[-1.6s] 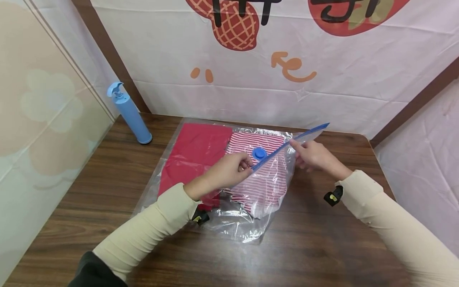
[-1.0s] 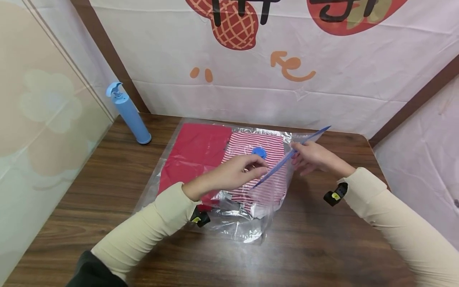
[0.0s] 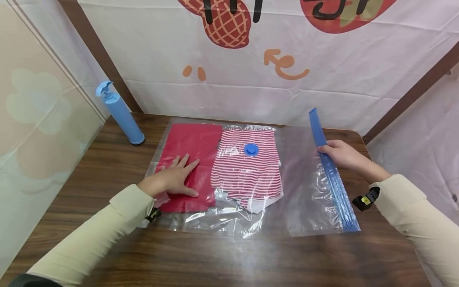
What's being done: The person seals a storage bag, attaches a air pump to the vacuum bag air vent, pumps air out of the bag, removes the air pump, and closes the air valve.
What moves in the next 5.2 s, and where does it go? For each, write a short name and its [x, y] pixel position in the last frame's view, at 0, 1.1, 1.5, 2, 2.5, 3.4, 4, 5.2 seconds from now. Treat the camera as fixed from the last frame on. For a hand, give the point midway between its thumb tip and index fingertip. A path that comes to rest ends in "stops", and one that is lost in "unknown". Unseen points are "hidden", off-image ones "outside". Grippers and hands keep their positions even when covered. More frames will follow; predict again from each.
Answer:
left hand: [190, 177] [186, 188] [186, 189] unknown
right hand: [308, 150] [289, 186] [286, 193] [285, 192] [286, 192] [265, 146] [241, 146] [241, 148]

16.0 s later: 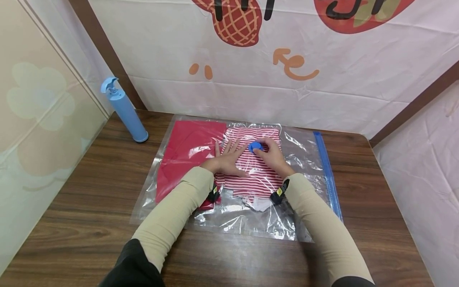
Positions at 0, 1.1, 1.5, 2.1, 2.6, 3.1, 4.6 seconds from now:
round blue valve cap: [256, 146] [259, 143] [262, 140] [278, 138] [320, 146] [350, 157] hidden
right hand: [245, 145] [247, 142] [251, 140] [267, 138] [309, 146] [338, 155] unknown

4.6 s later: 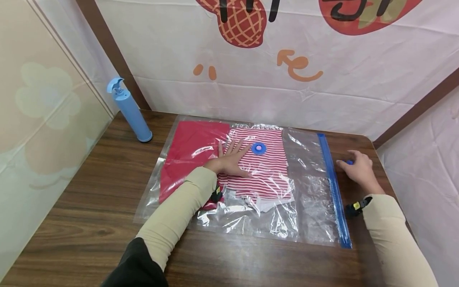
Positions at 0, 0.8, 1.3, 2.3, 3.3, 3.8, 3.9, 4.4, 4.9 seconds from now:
light blue hand air pump: [131, 112] [131, 112] [131, 112] [131, 112] [131, 112] [131, 111] [132, 112] [152, 105] [195, 102]
left hand: [242, 159] [242, 159] [242, 159] [192, 128] [114, 104] [126, 101] [127, 101] [148, 96] [189, 92]

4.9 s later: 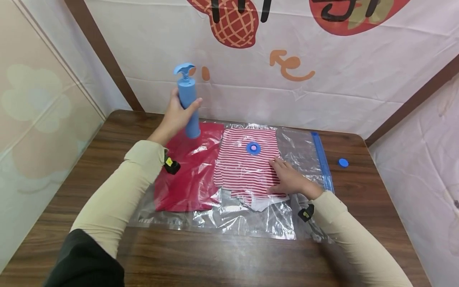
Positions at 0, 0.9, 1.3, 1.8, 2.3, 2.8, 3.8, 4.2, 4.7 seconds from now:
light blue hand air pump: [189, 103] [249, 112] [258, 123] [260, 125] stops
left hand: [183, 93] [244, 106] [253, 114] [254, 119] [254, 120] [255, 122] [257, 118] stops

